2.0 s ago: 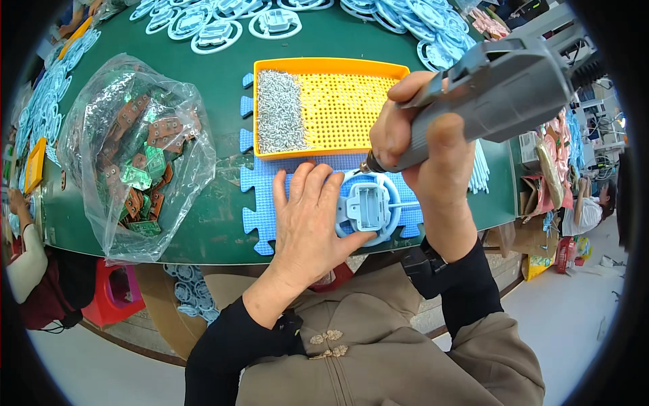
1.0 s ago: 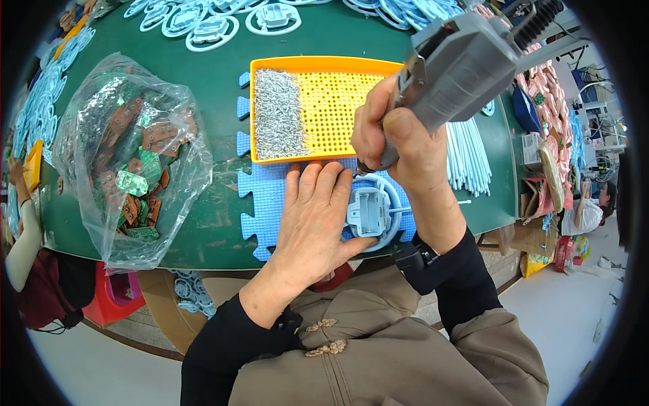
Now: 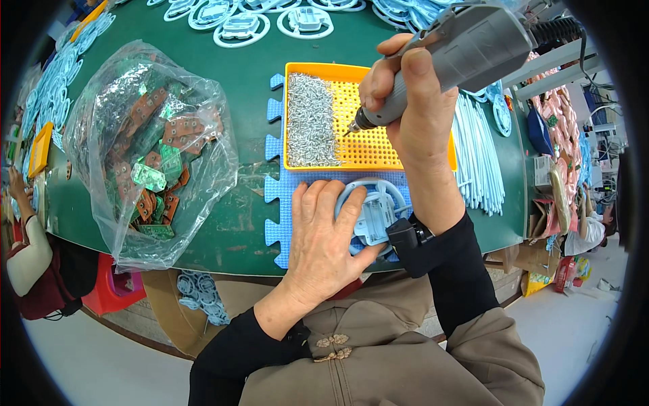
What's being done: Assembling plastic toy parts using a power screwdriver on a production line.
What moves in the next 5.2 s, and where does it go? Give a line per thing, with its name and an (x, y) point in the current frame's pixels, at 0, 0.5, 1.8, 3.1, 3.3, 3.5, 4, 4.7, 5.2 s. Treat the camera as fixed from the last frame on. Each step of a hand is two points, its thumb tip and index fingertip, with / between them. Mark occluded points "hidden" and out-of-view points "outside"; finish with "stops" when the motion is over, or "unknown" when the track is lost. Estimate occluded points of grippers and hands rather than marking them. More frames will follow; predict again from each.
grey power screwdriver: (446, 63) (472, 68) (492, 269) hidden hidden hidden hidden hidden hidden
blue toy steering wheel with attached rod: (372, 215) (371, 213) (370, 202) (173, 294) (182, 307) hidden hidden hidden hidden
blue toy steering wheel shell: hidden hidden hidden hidden hidden hidden hidden outside (267, 37)
small orange-handled screwdriver: hidden hidden hidden (504, 100) (504, 100) (504, 100) (504, 100) (499, 99) (508, 114)
left hand: (368, 246)/(363, 192) (369, 242)/(361, 190) (365, 225)/(354, 183) (188, 297)/(159, 291) (180, 297)/(155, 294) (164, 293)/(124, 278) (235, 26)/outside (273, 14)/outside (267, 73)/(279, 23)
right hand: (408, 49)/(380, 44) (464, 54)/(401, 30) (403, 316)/(403, 247) (469, 239)/(486, 145) (450, 254)/(475, 141) (487, 97)/(509, 82) (438, 48)/(453, 35) (496, 98)/(499, 102) (508, 120)/(508, 115)

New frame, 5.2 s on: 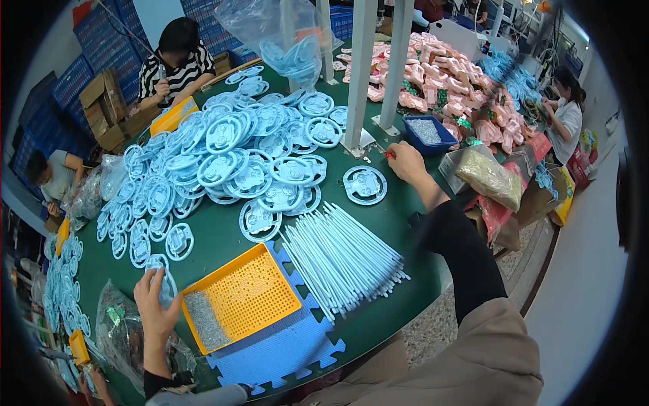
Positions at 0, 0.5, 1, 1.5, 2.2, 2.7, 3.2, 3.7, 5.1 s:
blue toy steering wheel shell: (161, 281) (186, 365) (221, 380) (225, 380) (231, 380) (245, 397) (265, 396) (270, 392) (264, 395)
small orange-handled screwdriver: (386, 153) (392, 165) (386, 176) hidden hidden hidden hidden hidden hidden
thin blue plastic rod: hidden hidden hidden hidden hidden hidden (340, 307) (331, 326) hidden
blue toy steering wheel shell: (365, 185) (355, 192) (349, 196) stops
left hand: (176, 299)/(160, 271) (204, 370)/(177, 344) (244, 375)/(217, 358) (249, 368)/(221, 354) (250, 370)/(222, 354) (262, 375)/(237, 358) (269, 372)/(247, 355) (273, 374)/(249, 356) (273, 382)/(243, 360)
right hand: (390, 158)/(389, 152) (350, 195)/(359, 176) (390, 180)/(389, 176) unknown

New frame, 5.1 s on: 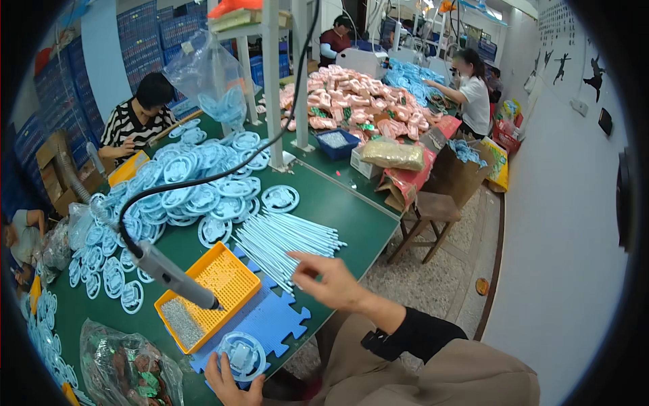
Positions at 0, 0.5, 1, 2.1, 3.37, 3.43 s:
grey power screwdriver: (175, 277) (162, 345) (215, 276) (174, 292) (154, 290) (154, 290)
blue toy steering wheel shell: (241, 356) (244, 361) (224, 355) (233, 358) (226, 357) (226, 357)
left hand: (258, 376)/(222, 353) (257, 373)/(216, 354) (266, 362)/(208, 338) (258, 371)/(232, 352) (260, 380)/(232, 368) (250, 388)/(218, 374)
right hand: (295, 279)/(290, 251) (202, 370)/(171, 342) (192, 309)/(183, 279) (211, 320)/(190, 278) (309, 254)/(309, 252) (322, 258)/(320, 257)

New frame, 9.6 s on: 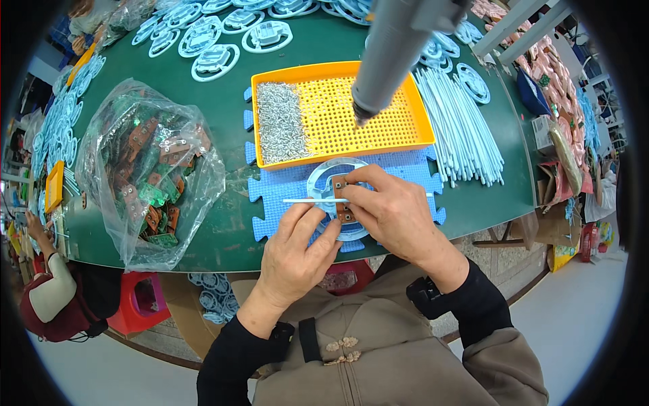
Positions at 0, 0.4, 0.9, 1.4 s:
thin blue plastic rod: (347, 200) (345, 198) (439, 191) (446, 186)
small brown circuit board: (344, 200) (344, 192) (327, 194) (337, 186)
left hand: (334, 242)/(340, 222) (343, 245)/(344, 221) (333, 241)/(339, 213) (348, 228)/(352, 203)
right hand: (350, 204)/(345, 192) (350, 202)/(348, 192) (432, 196)/(432, 191) (429, 186)/(432, 185)

